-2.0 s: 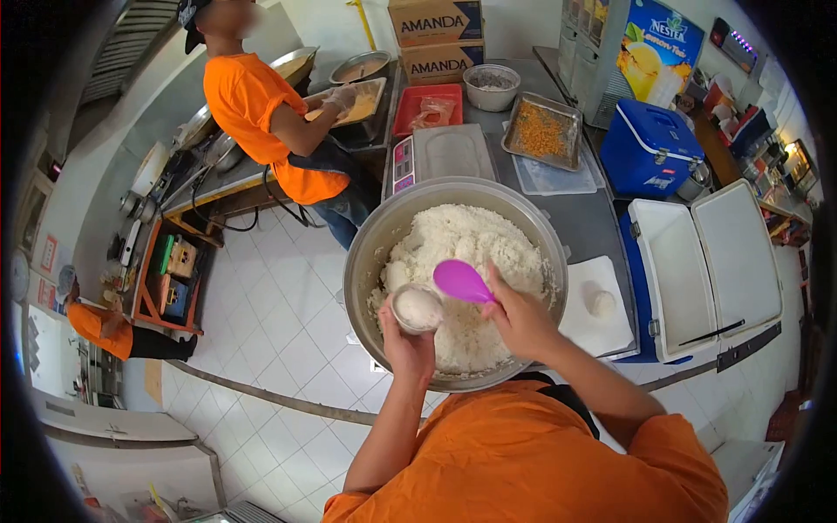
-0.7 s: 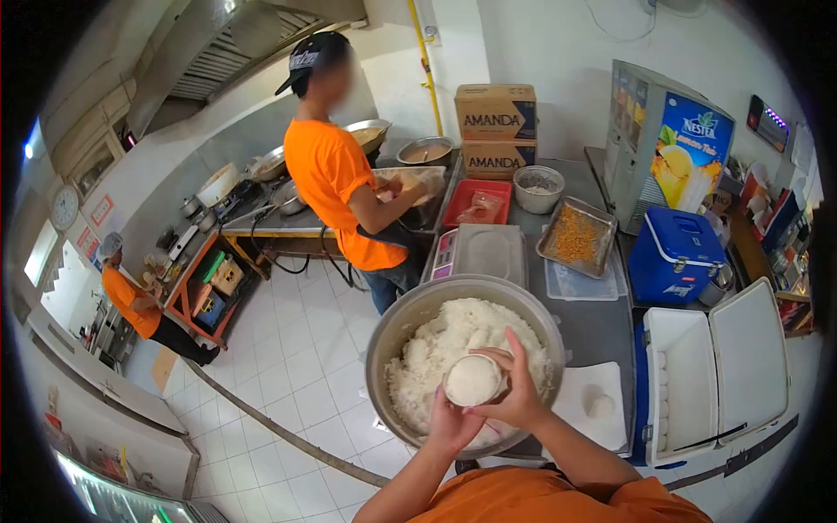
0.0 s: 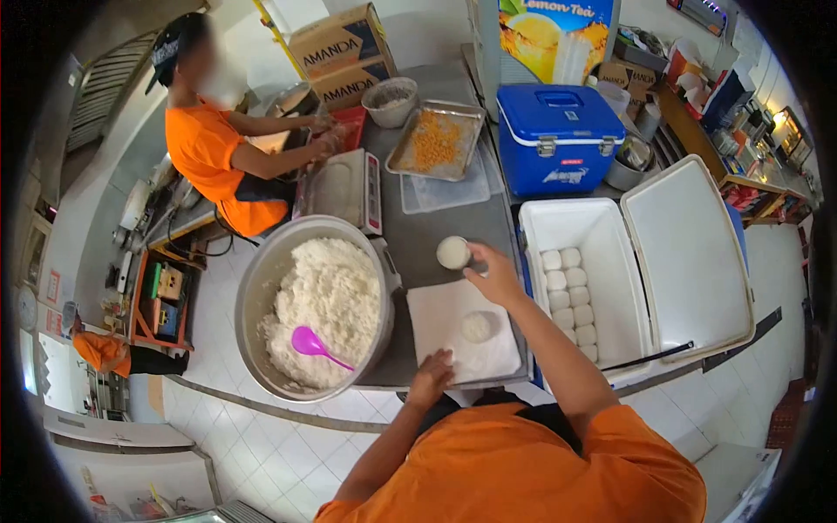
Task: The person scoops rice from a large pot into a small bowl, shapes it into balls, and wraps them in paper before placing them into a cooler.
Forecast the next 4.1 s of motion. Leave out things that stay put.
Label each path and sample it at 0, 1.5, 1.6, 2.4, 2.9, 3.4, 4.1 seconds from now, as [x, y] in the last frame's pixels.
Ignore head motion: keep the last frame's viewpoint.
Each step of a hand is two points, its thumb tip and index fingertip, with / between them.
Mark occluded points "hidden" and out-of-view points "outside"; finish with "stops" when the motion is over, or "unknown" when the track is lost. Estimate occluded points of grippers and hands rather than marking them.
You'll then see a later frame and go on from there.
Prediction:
molded rice ball: [476, 327] [476, 327] [476, 327] [475, 337] [474, 343] [468, 354] [468, 330]
white wrapping paper sheet: [463, 329] [452, 343] [454, 342] [456, 340] [465, 343] [462, 350] [468, 330]
left hand: [454, 374]/[455, 364] [485, 371]/[472, 341] [486, 371]/[473, 342] [487, 368]/[477, 336] [490, 366]/[477, 337] [465, 362]/[451, 332] [448, 332]/[445, 326]
right hand: [465, 272]/[469, 247] [488, 340]/[493, 347] [485, 321]/[495, 327] [487, 328]/[484, 316] [472, 347]/[469, 340] [474, 366]/[475, 338] [487, 328]/[487, 330]

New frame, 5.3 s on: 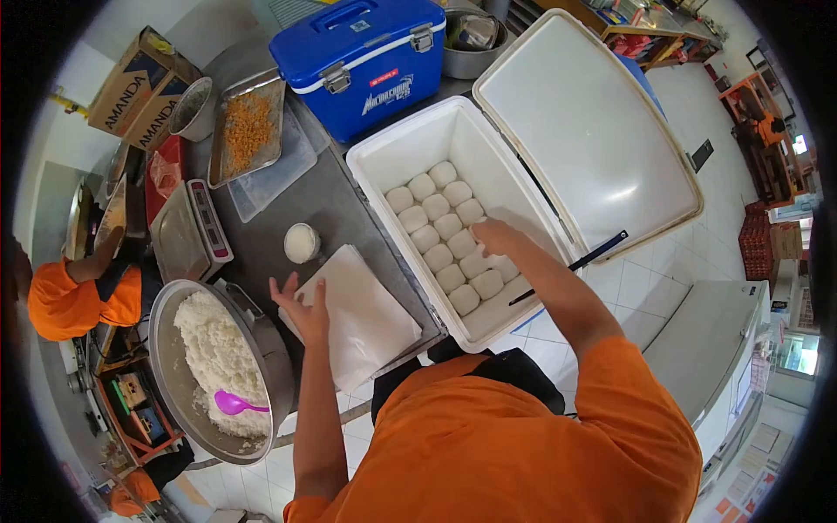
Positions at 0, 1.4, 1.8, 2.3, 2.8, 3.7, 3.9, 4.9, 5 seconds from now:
purple rice paddle: [235, 404] [235, 404] [234, 402] [231, 395] [238, 414] [202, 411] [188, 380] [271, 398] [262, 399]
small white bowl: [302, 243] [327, 347] [205, 471] [185, 483] [223, 461] [183, 438] [177, 448] [176, 454] [188, 443]
left hand: [322, 282]/[274, 277] [337, 368]/[301, 342] [204, 505]/[195, 457] [187, 504]/[172, 479] [222, 469]/[209, 460] [176, 449]/[168, 429] [176, 460]/[168, 444] [179, 463]/[165, 454] [180, 449]/[177, 433]
right hand: [480, 253]/[479, 238] [382, 259]/[375, 248] [240, 419]/[241, 417] [220, 416]/[223, 406] [232, 433]/[235, 427] [193, 439]/[199, 433] [180, 409]/[187, 405] [254, 418]/[259, 413] [243, 423]/[247, 422]

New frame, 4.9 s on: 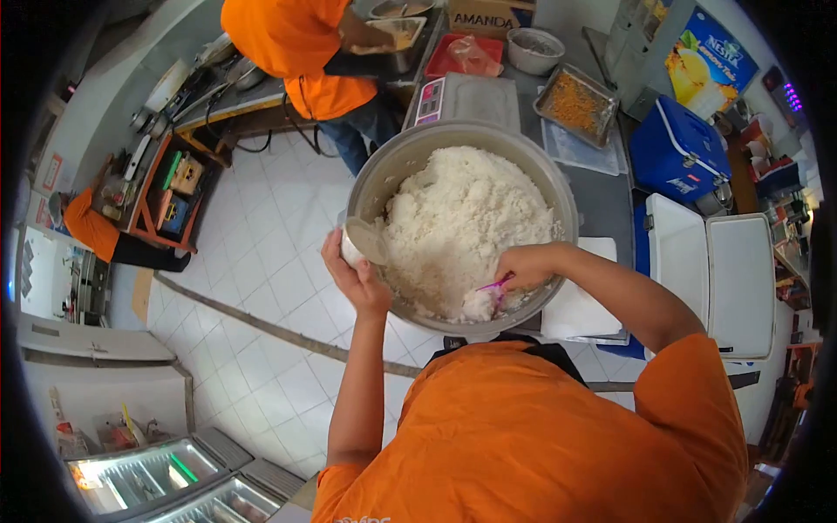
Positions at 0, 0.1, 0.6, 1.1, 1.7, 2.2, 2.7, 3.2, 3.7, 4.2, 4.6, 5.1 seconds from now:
purple rice paddle: [489, 290] [506, 283] [482, 234] [451, 299] [472, 248] [498, 226] [506, 238] stops
small white bowl: [362, 245] [388, 251] [457, 254] [371, 276] [444, 251] [422, 237] [585, 213] [585, 203] stops
white wrapping paper sheet: [579, 295] [579, 295] [579, 295] [579, 295] [579, 295] [579, 295] [579, 295] [590, 284] [599, 284] [592, 286] stops
left hand: [362, 257]/[337, 231] [380, 245]/[380, 228] [436, 233]/[461, 224] [340, 266]/[383, 248] [438, 263]/[428, 233] [405, 246]/[410, 215] [584, 327]/[588, 299] [581, 321]/[581, 315] [590, 326]/[597, 307] [584, 321]/[578, 294] [611, 339]/[610, 311] [618, 335]/[611, 299]
right hand: [507, 291]/[505, 292] [526, 285]/[520, 288] [521, 258]/[509, 227] [480, 294]/[476, 294] [492, 282]/[484, 252] [510, 259]/[510, 215] [590, 229]/[634, 180] [602, 221]/[633, 191] [616, 321]/[612, 313] [610, 302]/[611, 303] [614, 290]/[607, 297] [609, 311]/[606, 319]

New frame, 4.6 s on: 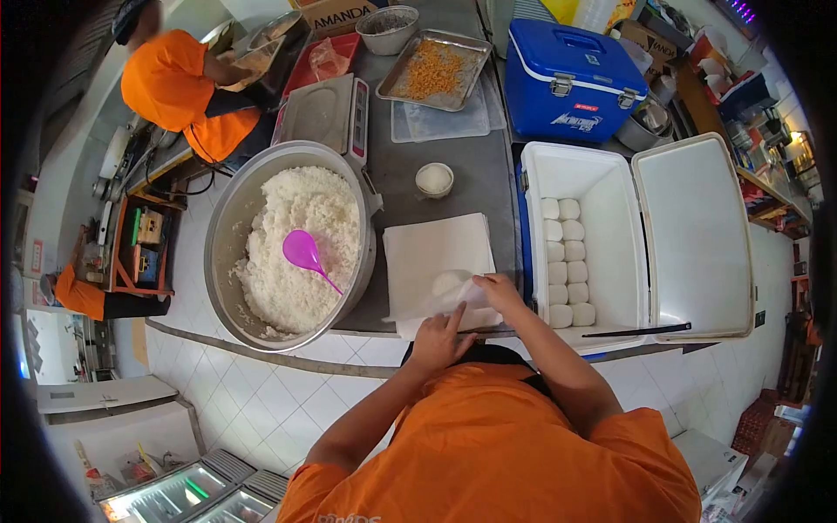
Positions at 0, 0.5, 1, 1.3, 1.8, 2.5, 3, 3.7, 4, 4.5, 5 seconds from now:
small white bowl: [434, 180] [434, 180] [434, 180] [434, 180] [434, 180] [434, 180] [434, 180] [434, 180] [434, 180] [434, 180] [432, 264]
molded rice ball: [449, 284] [449, 284] [449, 284] [449, 284] [451, 301] [446, 275] [459, 264] [565, 275] [569, 250] [557, 258] [546, 266]
white wrapping paper sheet: [441, 281] [441, 281] [444, 279] [439, 287] [442, 296] [449, 277] [463, 266] [576, 276] [572, 249] [559, 257] [547, 265]
left hand: [472, 338]/[462, 306] [478, 333]/[458, 292] [476, 329]/[454, 288] [476, 320]/[464, 284] [452, 338]/[449, 311] [429, 269]/[429, 257] [441, 274]/[441, 263] [555, 298]/[542, 259] [467, 265]/[438, 244] [452, 195]/[393, 170] [450, 273]/[417, 233]
right hand: [474, 277]/[473, 285] [476, 302]/[480, 310] [471, 259]/[467, 234] [451, 272]/[446, 258] [455, 304]/[456, 282] [464, 265]/[467, 265] [454, 262]/[465, 261] [551, 262]/[553, 260] [554, 251]/[565, 254] [528, 284]/[528, 281] [535, 280]/[543, 272]

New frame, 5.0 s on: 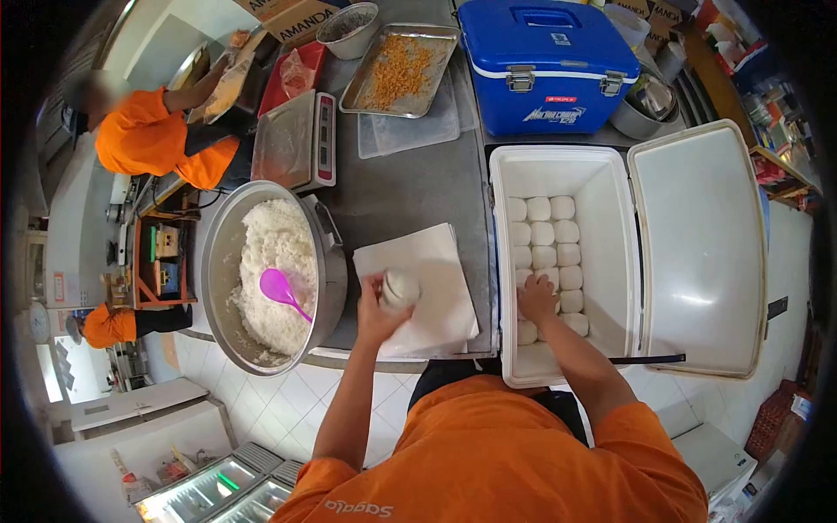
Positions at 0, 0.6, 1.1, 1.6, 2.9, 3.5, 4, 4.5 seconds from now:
purple rice paddle: [280, 290] [280, 290] [280, 290] [278, 285] [280, 306] [300, 328] [226, 301] [285, 308]
small white bowl: [399, 290] [417, 293] [360, 312] [184, 356] [251, 361] [249, 366] [233, 319] [200, 319]
molded rice ball: [527, 281] [525, 294] [526, 307] hidden hidden hidden hidden hidden
white wrapping paper sheet: [527, 281] [525, 294] [526, 307] hidden hidden hidden hidden hidden
left hand: [410, 304]/[375, 266] [443, 305]/[421, 274] [349, 320]/[336, 297] [172, 390]/[171, 342] [224, 358]/[232, 350] [222, 361]/[230, 354] [203, 323]/[213, 311] [177, 324]/[187, 308]
right hand: [519, 293]/[529, 283] [517, 302]/[518, 292] [555, 247]/[555, 240] [281, 302]/[284, 296] [270, 334]/[272, 313] [285, 336]/[291, 333] [204, 324]/[202, 314] [271, 322]/[276, 319]

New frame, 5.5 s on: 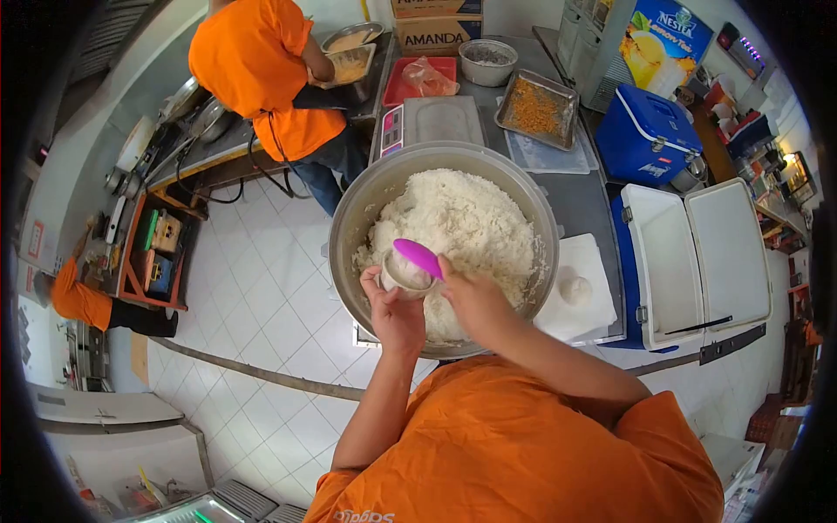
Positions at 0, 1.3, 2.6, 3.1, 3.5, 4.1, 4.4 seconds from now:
purple rice paddle: [422, 259] [461, 307] stops
small white bowl: [408, 272] [592, 206] [579, 218] stops
left hand: [394, 291]/[380, 266] [594, 363]/[593, 350] [598, 320]/[592, 289] [604, 317]/[599, 284] [593, 324]/[576, 303] [556, 312]/[562, 294] [566, 277]/[565, 271]
right hand: [445, 292]/[437, 257] [587, 220]/[626, 180] [598, 280]/[602, 289] [591, 270]/[590, 263] [590, 304]/[590, 299] [595, 307]/[595, 294] [596, 283]/[596, 282]

